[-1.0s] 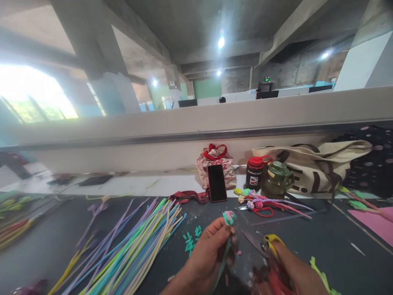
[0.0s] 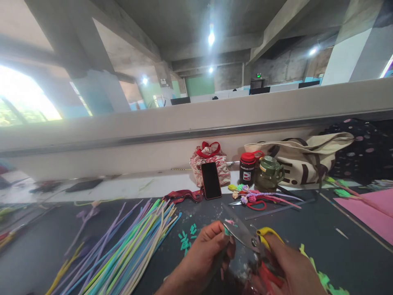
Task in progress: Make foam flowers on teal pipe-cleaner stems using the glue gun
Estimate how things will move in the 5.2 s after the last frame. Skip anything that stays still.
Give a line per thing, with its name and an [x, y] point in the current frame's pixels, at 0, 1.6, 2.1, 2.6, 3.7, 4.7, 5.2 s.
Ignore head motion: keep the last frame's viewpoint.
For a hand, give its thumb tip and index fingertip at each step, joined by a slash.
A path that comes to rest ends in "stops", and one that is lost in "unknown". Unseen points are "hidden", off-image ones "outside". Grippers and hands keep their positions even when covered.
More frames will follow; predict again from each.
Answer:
teal and pink flower on a teal pipe-cleaner stem: [227, 229] [209, 210] [209, 207] [224, 217] [227, 227] [209, 205] [205, 202]
left hand: [229, 232]/[229, 246] [208, 224]/[207, 221] [208, 215]/[207, 222] [226, 228]/[225, 232] [232, 233]/[229, 245] [206, 212]/[208, 223] [202, 211]/[204, 221]

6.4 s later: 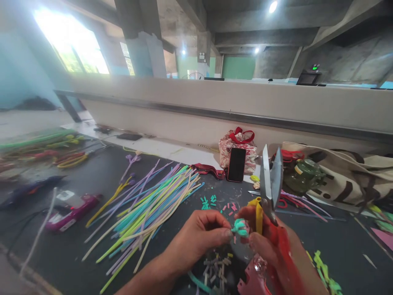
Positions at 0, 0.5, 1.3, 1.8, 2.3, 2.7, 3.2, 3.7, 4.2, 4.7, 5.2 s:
teal and pink flower on a teal pipe-cleaner stem: [240, 229] [234, 208] [261, 229] [242, 206] [239, 202] [244, 200] [247, 199] [255, 190] [249, 192] [239, 178] [247, 186]
large scissors with red and yellow handles: [270, 211] [282, 214] [309, 222] [308, 212] [285, 220] [286, 198] [280, 190] [289, 190] [305, 184] [301, 191] [297, 198]
left hand: [235, 233]/[230, 237] [230, 221]/[223, 221] [253, 234]/[250, 238] [243, 219]/[235, 218] [242, 217]/[233, 217] [246, 215]/[242, 217] [249, 211]/[251, 212] [256, 204]/[259, 203] [250, 201]/[248, 202] [238, 186]/[233, 192] [247, 195]/[242, 196]

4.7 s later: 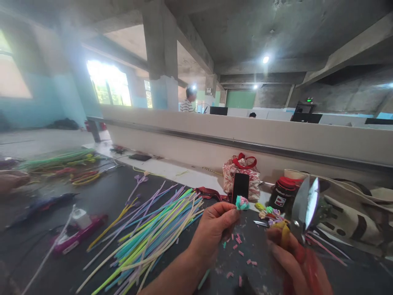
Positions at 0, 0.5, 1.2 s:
teal and pink flower on a teal pipe-cleaner stem: [241, 204] [249, 213] [258, 224]
left hand: [240, 212]/[237, 218] [249, 222]/[245, 223] [253, 228]/[251, 231]

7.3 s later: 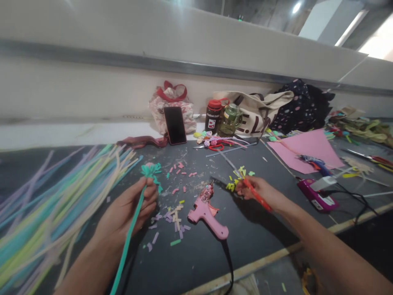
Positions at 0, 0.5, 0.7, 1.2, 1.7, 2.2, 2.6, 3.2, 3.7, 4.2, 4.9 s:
teal and pink flower on a teal pipe-cleaner stem: [150, 172] [154, 175] [150, 174] [164, 183] [169, 189] [170, 189] [162, 187] [147, 176] [150, 181] [155, 184] [165, 187]
large scissors with red and yellow handles: [244, 179] [230, 172] [223, 168] [204, 158] [184, 169] [186, 173] [205, 161] [199, 163] [201, 166] [200, 167] [209, 164]
left hand: [150, 182]/[152, 186] [150, 180]/[156, 187] [146, 181]/[154, 188] [160, 191]/[161, 203] [167, 199]/[165, 211] [166, 199]/[165, 212] [158, 198]/[158, 204] [149, 191]/[144, 196] [157, 195]/[149, 194] [160, 195]/[148, 199] [168, 199]/[160, 201]

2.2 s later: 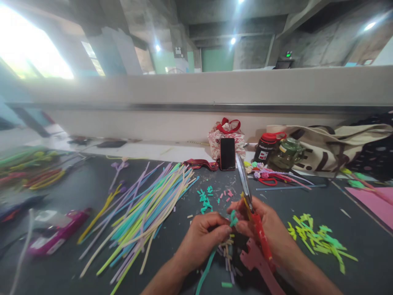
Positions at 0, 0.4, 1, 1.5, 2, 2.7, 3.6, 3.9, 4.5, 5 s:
teal and pink flower on a teal pipe-cleaner stem: [233, 219] [227, 214] [219, 202] [221, 207] [224, 210] [227, 214] [226, 214] [227, 213] [227, 212] [217, 201]
large scissors with red and yellow handles: [249, 207] [269, 200] [262, 199] [265, 204] [262, 204] [270, 202] [271, 223] [274, 227] hidden hidden
left hand: [230, 228]/[229, 242] [224, 224]/[224, 231] [222, 216]/[216, 219] [228, 223]/[219, 218] [229, 223]/[217, 222] [231, 228]/[222, 227] [226, 224]/[224, 227] [222, 222]/[223, 226] [220, 221]/[220, 226] [215, 209]/[213, 219]
right hand: [234, 230]/[235, 213] [253, 217]/[254, 213] [244, 215]/[246, 209] [250, 221]/[250, 219] [249, 224]/[248, 222] [256, 221]/[256, 220] [259, 242]/[260, 240] [262, 244]/[262, 239] unknown

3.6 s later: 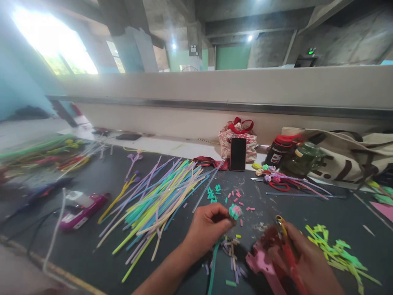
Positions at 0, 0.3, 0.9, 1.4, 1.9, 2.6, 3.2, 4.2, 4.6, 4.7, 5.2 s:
teal and pink flower on a teal pipe-cleaner stem: [235, 213] [236, 213] [236, 212] [226, 199] [226, 200] [224, 200] [224, 200] [231, 206] [237, 213] [240, 218] [240, 216]
large scissors with red and yellow handles: [282, 229] [285, 232] hidden hidden outside outside outside hidden hidden hidden hidden
left hand: [234, 223]/[232, 226] [231, 220]/[231, 224] [229, 220]/[228, 224] [225, 207]/[222, 217] [230, 209]/[223, 219] [228, 209]/[221, 218] [229, 210]/[223, 217] [232, 212]/[227, 222] [237, 225]/[234, 232] [237, 229]/[235, 233] [236, 230]/[240, 230]

